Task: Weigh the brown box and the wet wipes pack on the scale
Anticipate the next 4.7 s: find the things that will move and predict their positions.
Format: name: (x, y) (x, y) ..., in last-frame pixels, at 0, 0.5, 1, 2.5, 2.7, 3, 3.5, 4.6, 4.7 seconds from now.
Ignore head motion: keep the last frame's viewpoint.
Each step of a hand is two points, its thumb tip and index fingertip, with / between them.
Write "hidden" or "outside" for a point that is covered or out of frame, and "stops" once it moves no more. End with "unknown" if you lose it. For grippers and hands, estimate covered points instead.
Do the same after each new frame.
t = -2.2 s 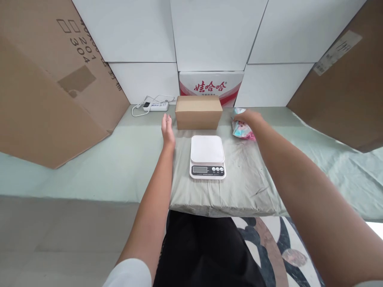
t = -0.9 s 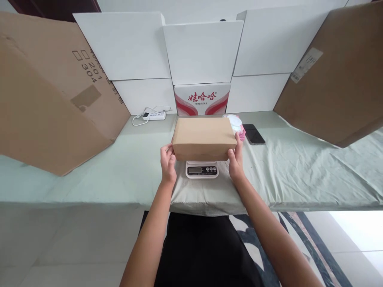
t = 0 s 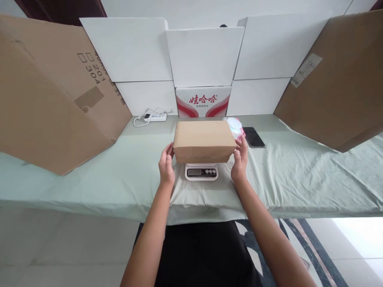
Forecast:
small brown cardboard box: (204, 141) (193, 117) (190, 118) stops
pink and teal wet wipes pack: (235, 128) (235, 128) (235, 128) (232, 125) (225, 120) (204, 139) (198, 147) stops
left hand: (168, 154)/(172, 144) (163, 126)/(170, 122) (167, 124)/(174, 121) (157, 125)/(157, 120) (160, 125)/(161, 122) stops
right hand: (234, 150)/(240, 134) (220, 124)/(219, 111) (209, 117)/(209, 111) (235, 118)/(233, 119) (225, 119)/(224, 114) (207, 142)/(195, 126) (202, 154)/(188, 143) (198, 161)/(190, 137) (198, 162)/(190, 137)

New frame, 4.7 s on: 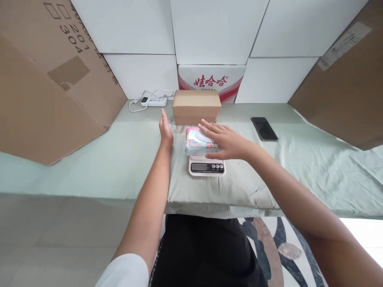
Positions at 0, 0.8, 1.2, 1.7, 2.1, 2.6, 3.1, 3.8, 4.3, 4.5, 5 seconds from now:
small brown cardboard box: (196, 107) (196, 107) (196, 107) (196, 107) (196, 107) (202, 99) (214, 131) stops
pink and teal wet wipes pack: (205, 140) (238, 133) (247, 116) (242, 120) (248, 120) stops
left hand: (161, 111)/(162, 107) (159, 110)/(161, 106) (159, 110)/(161, 106) (159, 110)/(162, 106) (171, 110)/(177, 109) (170, 111)/(176, 115) (173, 147)/(177, 143) (174, 152)/(177, 141) (161, 146)/(169, 143) (168, 146)/(174, 140) (172, 147)/(177, 137)
right hand: (206, 157)/(196, 128) (231, 127)/(232, 123) (238, 114)/(248, 107) (233, 111)/(245, 104) (225, 102)/(226, 96) (229, 109)/(232, 92) (243, 151)/(252, 129) (244, 151)/(252, 129) (265, 146)/(268, 129) (260, 146)/(258, 130) (253, 147)/(249, 131)

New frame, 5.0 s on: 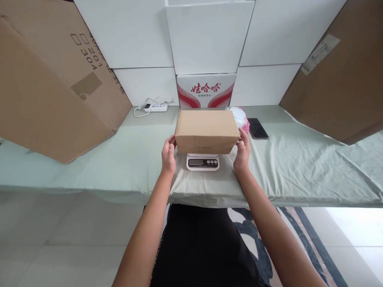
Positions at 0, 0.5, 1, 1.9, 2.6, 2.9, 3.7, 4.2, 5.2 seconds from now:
small brown cardboard box: (206, 132) (207, 132) (195, 104) (196, 112) stops
pink and teal wet wipes pack: (239, 120) (239, 120) (239, 120) (239, 120) (234, 120) (238, 123) (199, 136) (199, 139) (198, 138)
left hand: (170, 143)/(176, 136) (172, 144)/(177, 135) (158, 111)/(171, 107) (169, 115)/(177, 113) (160, 116)/(165, 111) stops
right hand: (240, 141)/(238, 128) (237, 141)/(235, 128) (220, 114)/(224, 99) (215, 112)/(216, 106) (226, 121)/(236, 112) (239, 116)/(236, 117) (202, 144)/(191, 126) (202, 147)/(188, 133) (201, 143)/(198, 131)

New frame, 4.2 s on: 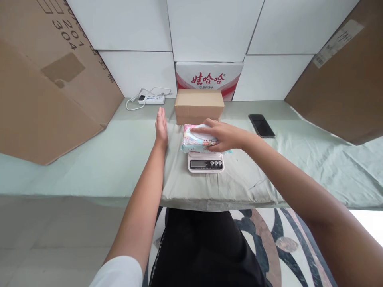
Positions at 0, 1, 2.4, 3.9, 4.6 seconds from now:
small brown cardboard box: (199, 106) (199, 106) (199, 106) (212, 130) (213, 130)
pink and teal wet wipes pack: (203, 139) (203, 138) (242, 117) (249, 117) (249, 117)
left hand: (156, 110)/(163, 104) (158, 111)/(163, 104) (160, 109)/(164, 104) (167, 153)/(173, 139) (170, 152)/(174, 137)
right hand: (207, 147)/(190, 131) (206, 144)/(202, 128) (232, 111)/(245, 108) (243, 148)/(250, 125) (242, 149)/(247, 131)

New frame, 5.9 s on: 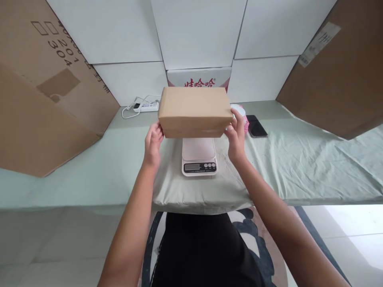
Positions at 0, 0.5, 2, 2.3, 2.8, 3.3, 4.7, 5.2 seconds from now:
small brown cardboard box: (195, 112) (187, 107) stops
pink and teal wet wipes pack: (239, 118) (239, 118) hidden (197, 137) (192, 140) (194, 141) hidden (232, 119)
left hand: (152, 131)/(163, 119) (161, 112)/(167, 109) (155, 115)/(159, 112) (155, 116)/(158, 113) (155, 116)/(159, 111) (156, 116)/(159, 112) (156, 114)/(160, 112) (160, 114)/(162, 112)
right hand: (228, 126)/(229, 109) (205, 107)/(207, 98) unknown

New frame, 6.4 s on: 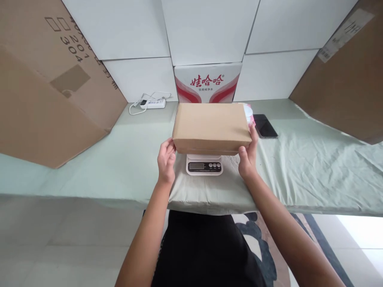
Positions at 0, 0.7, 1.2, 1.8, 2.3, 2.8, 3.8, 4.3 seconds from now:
small brown cardboard box: (211, 128) (209, 133) (209, 133) (211, 131) (192, 102) (194, 107) stops
pink and teal wet wipes pack: (248, 116) (248, 116) (248, 116) (248, 116) (248, 116) (248, 116) (246, 122) (208, 132)
left hand: (173, 153)/(174, 139) (174, 155)/(172, 138) (166, 149)/(169, 136) (173, 150)/(177, 135) (166, 107)/(170, 106) (164, 112)/(166, 109) (163, 113)/(164, 112) (163, 116)/(164, 111)
right hand: (241, 147)/(253, 123) (238, 148)/(245, 125) (252, 143)/(249, 126) (245, 143)/(245, 122) (216, 101)/(218, 91) unknown

